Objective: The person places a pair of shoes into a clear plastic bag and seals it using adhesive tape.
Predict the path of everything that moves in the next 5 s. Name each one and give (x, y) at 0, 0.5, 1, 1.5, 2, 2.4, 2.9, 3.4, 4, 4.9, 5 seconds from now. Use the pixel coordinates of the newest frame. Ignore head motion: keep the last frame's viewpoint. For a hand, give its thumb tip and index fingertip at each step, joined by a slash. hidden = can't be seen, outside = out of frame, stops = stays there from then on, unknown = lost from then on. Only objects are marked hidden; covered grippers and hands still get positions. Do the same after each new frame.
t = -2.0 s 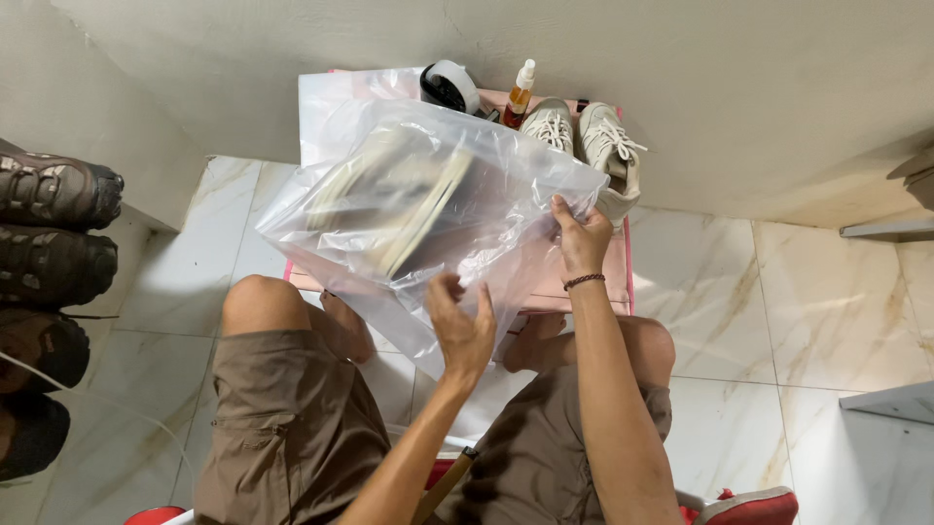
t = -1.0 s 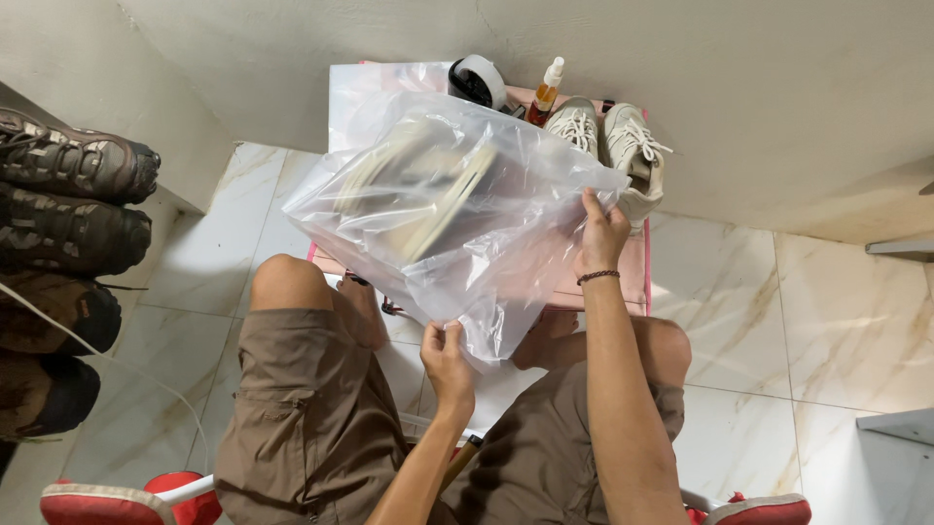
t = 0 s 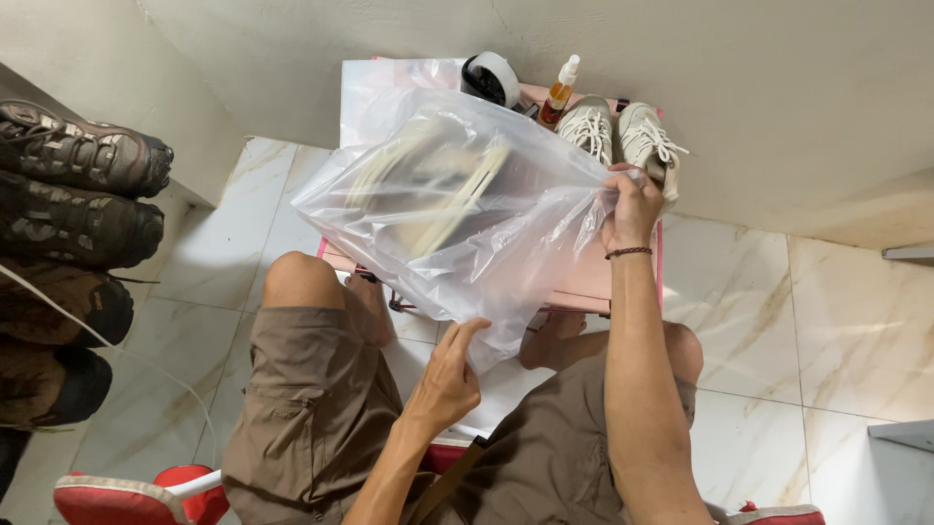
clear plastic bag with a pair of shoes inside: (445, 198) (442, 195) (438, 200) (440, 201) (439, 199) (435, 200) (434, 198) (432, 199) (430, 200) (429, 192) (429, 188)
left hand: (459, 373)/(491, 324) (460, 327)/(482, 326) (443, 316)/(419, 305) (431, 318)/(437, 322) (422, 301)/(422, 289) (414, 309)/(408, 302) (545, 269)/(544, 234) (500, 259)/(502, 236) (491, 253)/(507, 250) (451, 281)/(451, 258) (440, 278)/(445, 257)
right hand: (608, 180)/(615, 167) (605, 176)/(613, 153) (619, 167)/(622, 172) (616, 175)/(624, 164) (581, 231)/(560, 175) (574, 218)/(562, 211) (558, 208)/(566, 205) (560, 188)/(576, 189) (535, 226)/(537, 223) (500, 231)/(512, 243) (497, 239)/(507, 254)

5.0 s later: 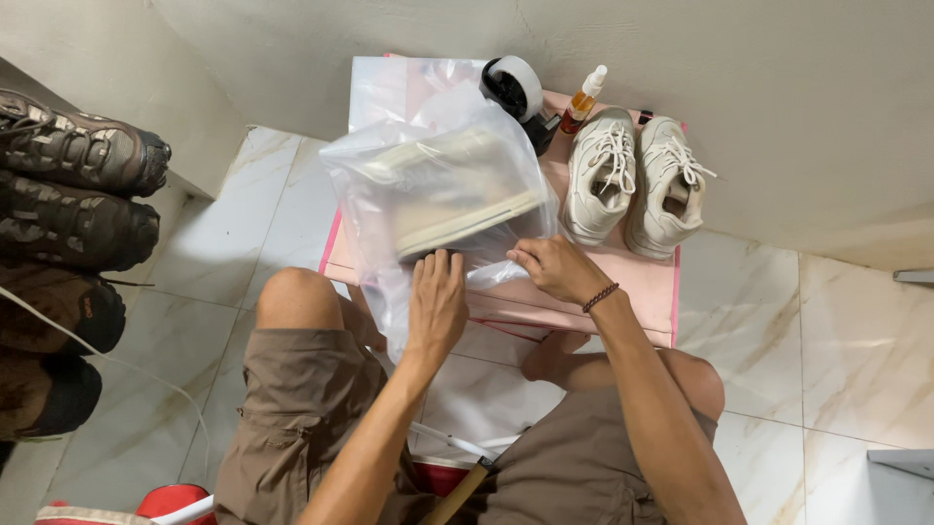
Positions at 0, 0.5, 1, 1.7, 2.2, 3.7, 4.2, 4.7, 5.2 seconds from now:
left hand: (449, 290)/(456, 269) (414, 286)/(437, 265) (415, 298)/(417, 301) (428, 286)/(431, 286) (396, 300)/(411, 292) (520, 250)/(527, 208) (523, 248)/(524, 209) (519, 252)/(521, 217) (513, 254)/(517, 216)
right hand: (512, 254)/(521, 270) (495, 295)/(505, 284) (510, 286)/(519, 292) (488, 284)/(493, 292) (498, 287)/(505, 282) (548, 252)/(556, 252) (553, 246)/(547, 252) (561, 227)/(555, 231) (550, 253)/(557, 236)

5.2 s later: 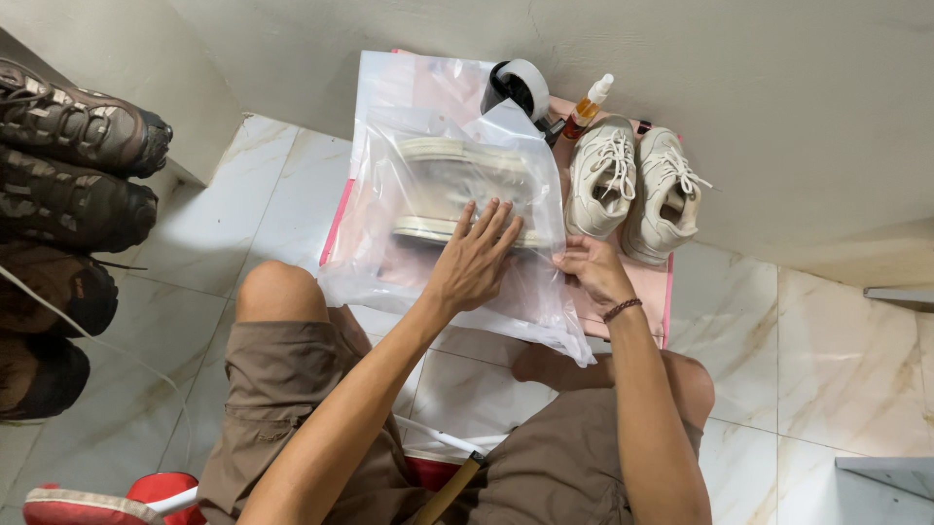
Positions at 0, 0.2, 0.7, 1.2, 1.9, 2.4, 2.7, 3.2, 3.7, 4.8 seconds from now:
left hand: (517, 257)/(522, 219) (519, 256)/(523, 220) (480, 324)/(480, 308) (469, 310)/(470, 294) (442, 295)/(457, 286) (445, 292)/(469, 273) (438, 301)/(451, 292) (433, 278)/(441, 263) (433, 265)/(449, 243) (469, 218)/(459, 198)
right hand: (551, 257)/(557, 241) (565, 253)/(571, 238) (506, 303)/(504, 309) (503, 312)/(497, 292) (500, 286)/(499, 282) (486, 300)/(487, 284) (488, 285)/(492, 283) (486, 280)/(491, 262) (500, 254)/(504, 257) (524, 225)/(539, 218)

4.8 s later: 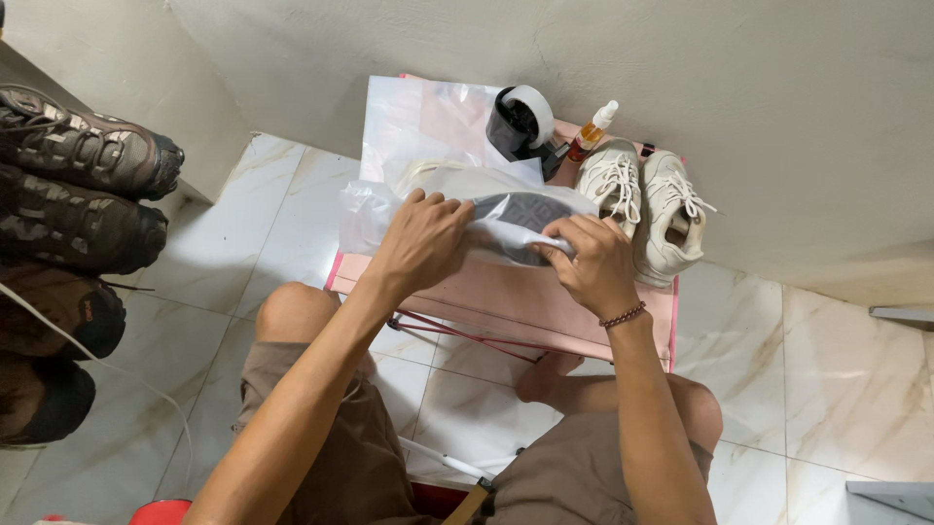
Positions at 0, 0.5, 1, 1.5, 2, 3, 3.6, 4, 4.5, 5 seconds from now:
clear plastic bag with a pair of shoes inside: (470, 211) (470, 235) (469, 215) stops
left hand: (475, 239)/(465, 220) (450, 266)/(468, 249) (428, 267)/(466, 230) (426, 278)/(437, 271) (432, 278)/(407, 288) (417, 299)/(406, 286) (393, 281)/(395, 277) (397, 290)/(403, 268) (421, 288)/(433, 282) (461, 298)/(462, 280)
right hand: (530, 247)/(545, 240) (526, 317)/(532, 306) (505, 296)/(510, 291) (518, 288)/(541, 301) (530, 283)/(564, 310) (463, 284)/(460, 285) (421, 291)/(423, 269) (428, 283)/(429, 284) (473, 301)/(475, 286) (500, 282)/(501, 284)

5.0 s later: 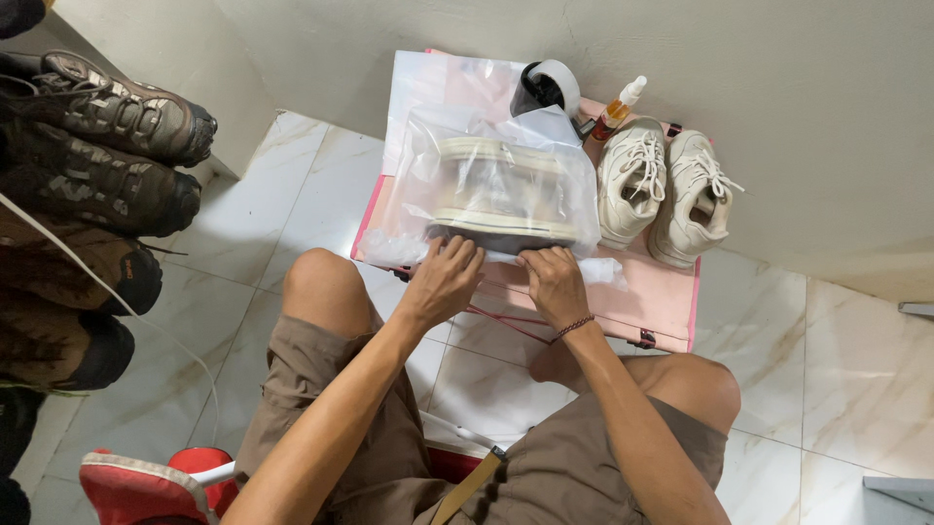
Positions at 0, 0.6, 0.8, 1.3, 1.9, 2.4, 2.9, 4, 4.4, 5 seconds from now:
left hand: (480, 273)/(482, 255) (479, 248)/(480, 249) (485, 241)/(481, 242) (482, 235)/(475, 235) (484, 234)/(483, 223) (489, 248)/(497, 238) (492, 240)/(495, 220) stops
right hand: (520, 258)/(520, 261) (526, 259)/(534, 258) (529, 250)/(539, 254) (533, 252)/(552, 221) (533, 251)/(543, 224) (520, 252)/(528, 223) (541, 273)/(540, 232) (600, 258)/(585, 253) (543, 257)/(551, 242) (575, 152)/(578, 145)

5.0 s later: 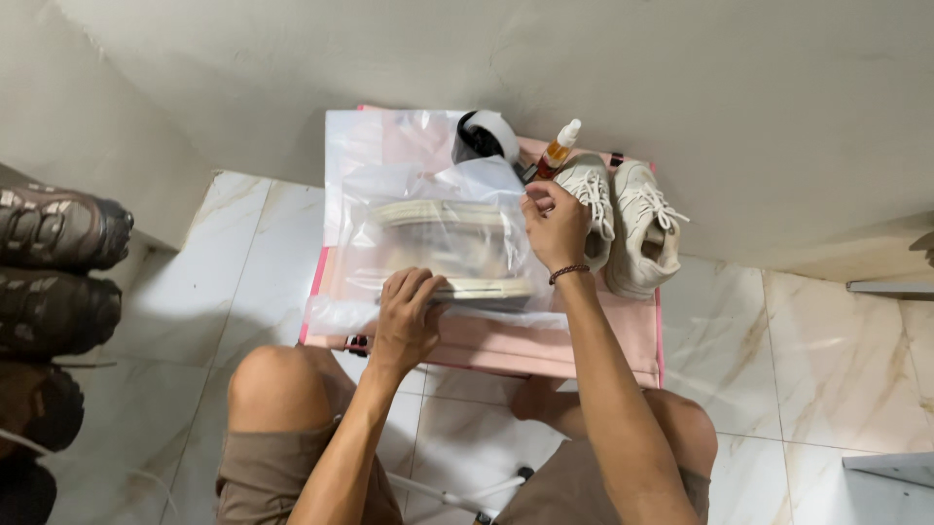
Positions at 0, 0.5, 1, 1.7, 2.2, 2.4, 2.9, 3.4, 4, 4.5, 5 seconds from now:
right hand: (522, 200)/(524, 192) (527, 158)/(519, 169) (524, 164)/(520, 171) (533, 160)/(533, 171) (533, 155)/(536, 162) (529, 169)/(532, 170) (532, 168)/(536, 169) (542, 156)/(542, 170) (549, 169)/(551, 177) (543, 177)/(550, 188) (545, 176)/(551, 187)

